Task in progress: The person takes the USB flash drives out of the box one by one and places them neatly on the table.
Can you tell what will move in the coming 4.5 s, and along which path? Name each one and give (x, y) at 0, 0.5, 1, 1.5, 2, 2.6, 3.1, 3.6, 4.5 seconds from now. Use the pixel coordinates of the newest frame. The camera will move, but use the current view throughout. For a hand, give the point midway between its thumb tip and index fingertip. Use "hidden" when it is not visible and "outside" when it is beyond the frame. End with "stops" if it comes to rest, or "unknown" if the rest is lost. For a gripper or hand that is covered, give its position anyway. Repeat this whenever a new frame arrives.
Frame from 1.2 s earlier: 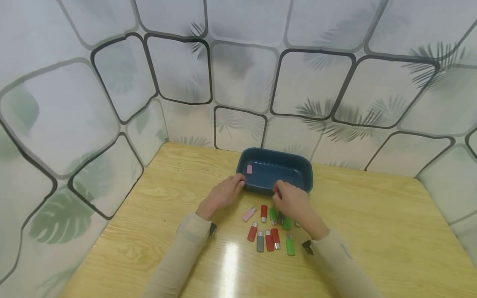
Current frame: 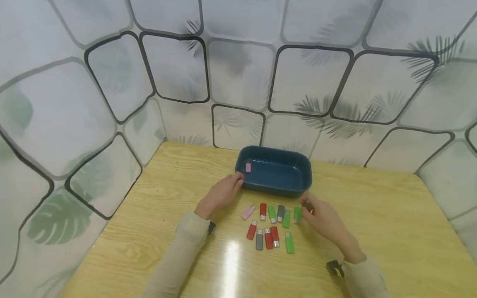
gray USB flash drive: (309, 207) (317, 212) (313, 239) (311, 243) (311, 243) (308, 243) (308, 242) (306, 245) (306, 245)
right hand: (300, 205) (308, 211) (305, 229) (301, 232) (300, 230) (301, 231) (303, 225) (299, 206) (275, 182)

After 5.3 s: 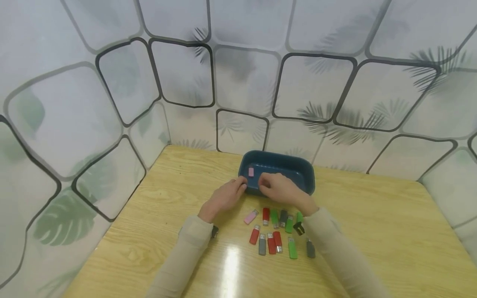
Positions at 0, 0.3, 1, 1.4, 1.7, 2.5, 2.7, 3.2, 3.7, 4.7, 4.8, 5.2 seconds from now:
pink USB flash drive: (251, 171) (251, 171) (251, 171) (251, 171) (251, 171) (251, 171) (251, 172) (252, 174) (255, 176) (262, 175) (262, 173) (265, 171)
right hand: (259, 188) (254, 184) (245, 162) (243, 163) (243, 163) (253, 166) (251, 170) (253, 174) (254, 175) (263, 176) (264, 175) (266, 174)

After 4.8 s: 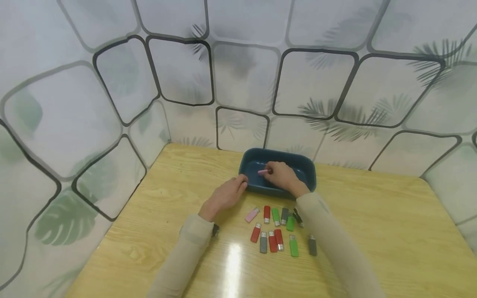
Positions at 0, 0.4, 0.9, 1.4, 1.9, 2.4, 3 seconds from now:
pink USB flash drive: (263, 171) (266, 169) (263, 175) (253, 198) (241, 219) (244, 236) (245, 239)
right hand: (264, 173) (267, 172) (264, 177) (251, 200) (241, 215) (246, 232) (246, 232)

